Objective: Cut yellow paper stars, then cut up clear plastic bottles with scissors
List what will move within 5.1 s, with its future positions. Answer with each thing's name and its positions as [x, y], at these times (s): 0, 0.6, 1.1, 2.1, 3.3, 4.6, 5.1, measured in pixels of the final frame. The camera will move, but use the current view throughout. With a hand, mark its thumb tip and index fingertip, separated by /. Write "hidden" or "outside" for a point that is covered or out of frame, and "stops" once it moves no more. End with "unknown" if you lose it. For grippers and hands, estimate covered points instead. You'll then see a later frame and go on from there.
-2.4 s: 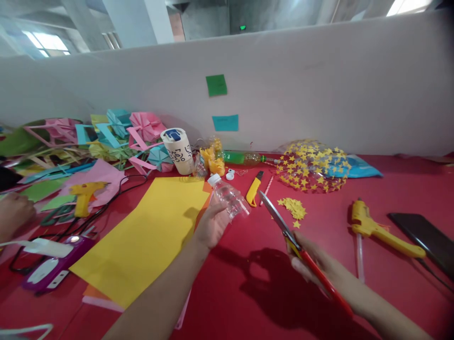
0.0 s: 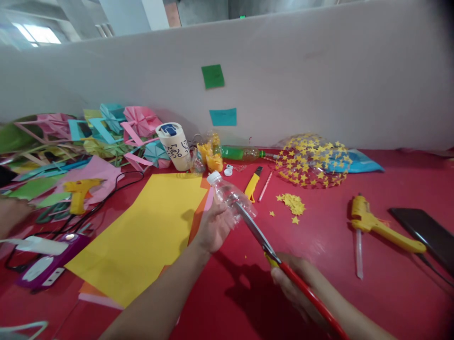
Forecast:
clear plastic bottle top with white cap: [232, 198] [234, 200] [236, 202] [240, 206] [243, 207] [226, 193] [230, 195]
left hand: [229, 203]/[233, 185] [233, 209]/[238, 190] [237, 212]/[242, 191] [244, 218]/[247, 194] [248, 223]/[248, 194] [221, 191]/[229, 187] [226, 194]/[233, 187]
right hand: [268, 267]/[286, 286] [263, 269]/[285, 285] [266, 267]/[285, 286] [267, 258]/[283, 284] [267, 253]/[287, 284] [273, 272]/[288, 283] [274, 272]/[288, 283]

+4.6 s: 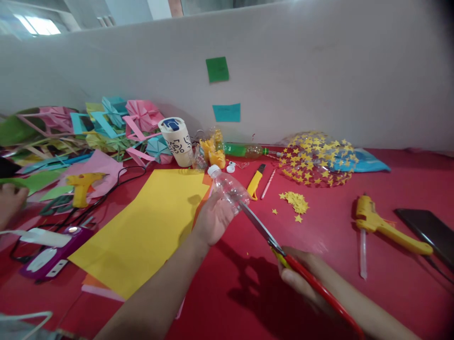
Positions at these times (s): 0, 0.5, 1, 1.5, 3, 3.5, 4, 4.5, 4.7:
clear plastic bottle top with white cap: [229, 189] [233, 191] [233, 191] [232, 189] [240, 196] [239, 195] [243, 197] stops
left hand: [224, 187]/[232, 183] [229, 190]/[236, 183] [230, 191]/[233, 180] [227, 189]/[230, 180] [238, 196]/[239, 182] [236, 196]/[233, 181] [244, 202]/[240, 183] stops
right hand: [276, 270]/[291, 281] [278, 270]/[291, 281] [275, 268]/[291, 283] [268, 263]/[290, 279] [275, 255]/[284, 280] [270, 254]/[288, 278] [278, 252]/[285, 278] stops

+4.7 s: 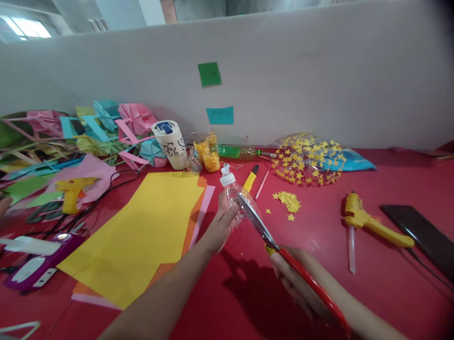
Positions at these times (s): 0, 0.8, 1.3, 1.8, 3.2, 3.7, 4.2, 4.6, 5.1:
clear plastic bottle top with white cap: [236, 199] [238, 201] [228, 194] [220, 193] [226, 196] [224, 195] [228, 195] stops
left hand: [237, 203]/[233, 185] [239, 208]/[233, 187] [227, 194]/[229, 183] [211, 185]/[224, 184] [225, 195]/[226, 187] [224, 195]/[224, 186] [229, 197]/[228, 183] [228, 197]/[226, 182] [222, 191]/[227, 184]
right hand: [268, 249]/[281, 276] [264, 247]/[283, 274] [270, 250]/[280, 276] [265, 263]/[287, 277] [263, 255]/[277, 279] stops

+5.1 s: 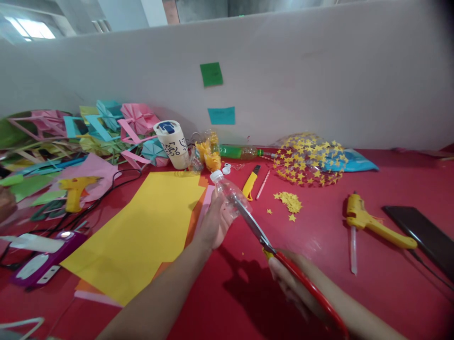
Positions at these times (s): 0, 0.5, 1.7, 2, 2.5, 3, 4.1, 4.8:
clear plastic bottle top with white cap: [230, 195] [234, 197] [236, 198] [236, 198] [238, 200] [241, 201] [221, 193] [222, 193]
left hand: [224, 191]/[228, 184] [231, 195]/[232, 187] [234, 197]/[235, 186] [236, 199]/[232, 185] [239, 202]/[235, 188] [244, 206]/[238, 187] [214, 185]/[223, 184] [220, 188]/[224, 186]
right hand: [263, 255]/[278, 280] [265, 250]/[278, 277] [261, 248]/[278, 276] [265, 248]/[278, 274] [266, 245]/[278, 275] [268, 241]/[277, 270] [272, 262]/[291, 279] [267, 263]/[287, 284]

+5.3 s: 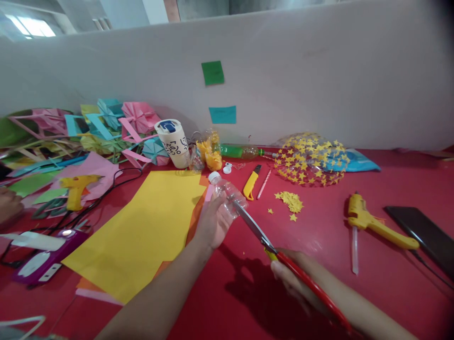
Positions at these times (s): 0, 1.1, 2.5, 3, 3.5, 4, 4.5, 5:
clear plastic bottle top with white cap: [228, 195] [230, 193] [233, 195] [235, 197] [237, 198] [237, 198] [241, 200] [241, 200]
left hand: [227, 192]/[230, 189] [232, 195]/[229, 183] [237, 199]/[234, 186] [242, 202]/[235, 183] [248, 209]/[239, 189] [248, 209]/[239, 189] [253, 216]/[242, 190] [252, 216]/[240, 190]
right hand: [267, 262]/[286, 284] [264, 255]/[281, 279] [263, 252]/[282, 277] [265, 249]/[280, 277] [269, 245]/[278, 274] [264, 247]/[283, 275] [269, 243]/[283, 273] [265, 245]/[286, 272]

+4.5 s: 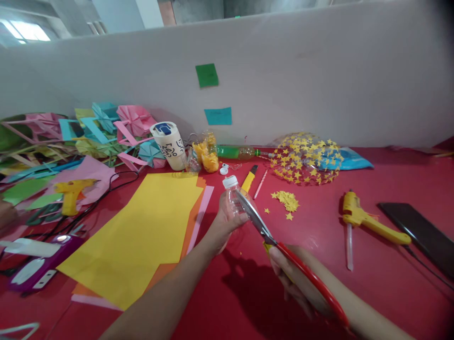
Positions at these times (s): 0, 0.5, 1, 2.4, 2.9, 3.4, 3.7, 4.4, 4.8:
clear plastic bottle top with white cap: [236, 200] [236, 200] [221, 193] [224, 195] [225, 194] [227, 195] [227, 195] [229, 197] [233, 199]
left hand: [248, 216]/[238, 191] [247, 216]/[236, 190] [215, 186]/[221, 185] [222, 192]/[224, 186] [225, 194]/[225, 185] [229, 195]/[223, 181] [224, 193]/[225, 183] [227, 194]/[229, 186] [232, 197]/[229, 184]
right hand: [264, 243]/[278, 271] [261, 244]/[281, 270] [270, 256]/[286, 274] [262, 254]/[280, 279] [264, 254]/[273, 280] [264, 253]/[275, 282] [265, 252]/[274, 281] [263, 251]/[277, 278] [264, 246]/[276, 275]

